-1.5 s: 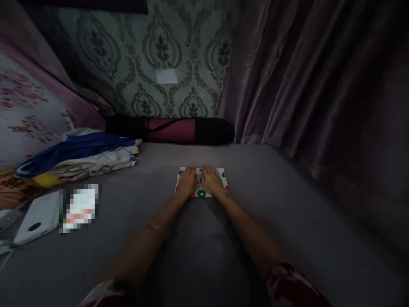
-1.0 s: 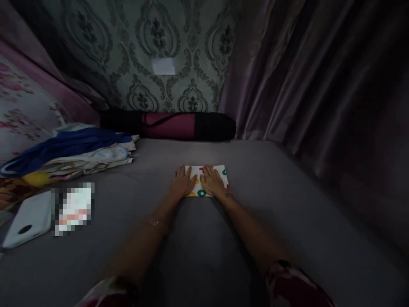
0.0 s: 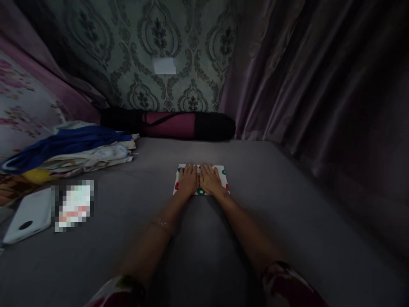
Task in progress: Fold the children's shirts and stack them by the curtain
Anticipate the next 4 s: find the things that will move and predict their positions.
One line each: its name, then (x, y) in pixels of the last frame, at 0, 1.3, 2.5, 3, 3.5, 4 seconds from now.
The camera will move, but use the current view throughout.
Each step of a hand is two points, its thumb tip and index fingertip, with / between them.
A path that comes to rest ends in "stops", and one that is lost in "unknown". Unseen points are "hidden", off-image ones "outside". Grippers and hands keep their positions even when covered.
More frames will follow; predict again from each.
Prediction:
left hand: (198, 173)/(196, 166) (199, 175)/(197, 168) (191, 174)/(184, 167) unknown
right hand: (201, 174)/(201, 166) (201, 175)/(201, 167) (213, 172)/(220, 166) (203, 173)/(207, 166) (198, 171)/(201, 164) (193, 176)/(196, 168)

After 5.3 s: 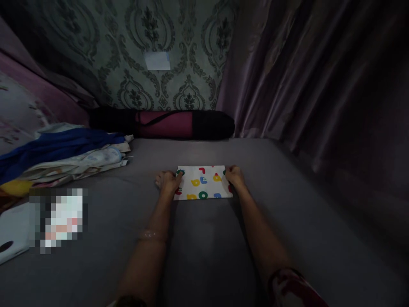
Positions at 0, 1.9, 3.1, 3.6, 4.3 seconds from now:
left hand: (180, 172)/(174, 176) (187, 170)/(193, 164) (195, 176)/(192, 169) (181, 169)/(183, 164) (172, 170)/(175, 163)
right hand: (227, 166)/(227, 170) (216, 164)/(213, 156) (212, 172)/(218, 165) (196, 170)/(198, 162) (184, 169)/(188, 162)

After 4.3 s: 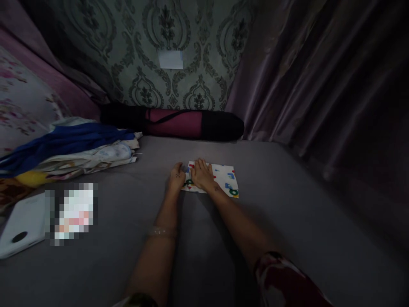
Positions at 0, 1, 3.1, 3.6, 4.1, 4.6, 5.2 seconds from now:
white shirt with colorful letters: (212, 179) (212, 178) (249, 182) (321, 201) (322, 205) (313, 204) (325, 204)
left hand: (182, 169)/(184, 163) (187, 168)/(189, 161) (235, 172)/(236, 168) (306, 201)/(302, 186) (312, 215)/(300, 196) (290, 209)/(284, 198) (241, 195)/(239, 192)
right hand: (194, 169)/(197, 162) (204, 168)/(207, 160) (282, 189)/(281, 187) (356, 207)/(352, 200) (361, 210)/(352, 201) (365, 214)/(358, 207) (308, 200)/(306, 193)

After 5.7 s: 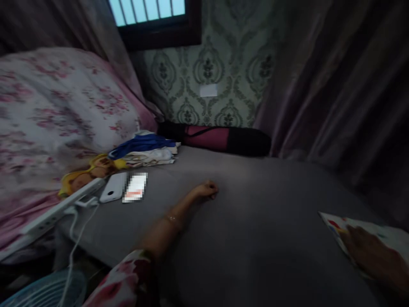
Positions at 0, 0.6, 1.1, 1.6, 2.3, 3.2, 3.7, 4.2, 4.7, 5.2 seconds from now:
blue Pepsi T-shirt: (144, 144) (144, 144) (145, 142) (151, 137) (206, 160) (239, 196) (231, 200) (232, 198) (235, 198) (238, 200)
left hand: (218, 192)/(217, 193) (144, 151)/(146, 150) (125, 151)/(122, 145) (141, 124)/(145, 120) (207, 134)/(208, 133) (234, 175)/(237, 173) (243, 186)/(246, 187) (231, 180)/(231, 181) (226, 201)/(224, 199) (222, 203)/(221, 199)

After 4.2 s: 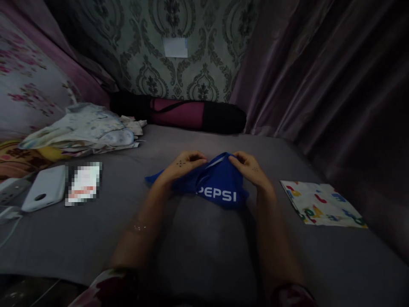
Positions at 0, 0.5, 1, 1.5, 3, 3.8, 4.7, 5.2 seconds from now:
blue Pepsi T-shirt: (210, 182) (213, 181) (215, 181) (207, 175) (204, 169) (208, 143) (207, 133) (202, 139)
left hand: (208, 163)/(208, 163) (203, 184)/(202, 182) (200, 187)/(198, 182) (180, 151)/(179, 154) (154, 53)/(158, 66) (174, 55)/(177, 63) (168, 66)/(171, 72) (63, 15)/(99, 24)
right hand: (228, 158)/(228, 161) (234, 155)/(234, 159) (236, 156)/(235, 159) (241, 151)/(237, 153) (295, 81)/(282, 81) (264, 79)/(259, 80) (261, 78)/(257, 80) (348, 59)/(313, 55)

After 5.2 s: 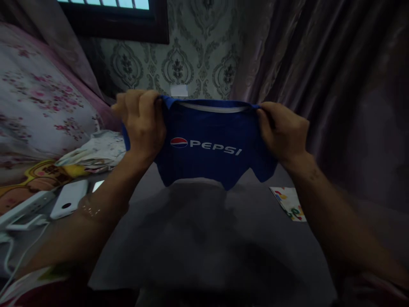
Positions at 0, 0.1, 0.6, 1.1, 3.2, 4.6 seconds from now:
blue Pepsi T-shirt: (204, 147) (203, 154) (205, 203) (209, 209) (199, 197) (201, 193)
left hand: (158, 102)/(161, 99) (138, 102)/(145, 93) (154, 123)/(159, 122) (189, 162)/(189, 164) unknown
right hand: (260, 112)/(253, 107) (277, 111)/(265, 105) (251, 130)/(244, 128) (224, 167)/(224, 167) (231, 166)/(234, 168) (215, 165)/(216, 161)

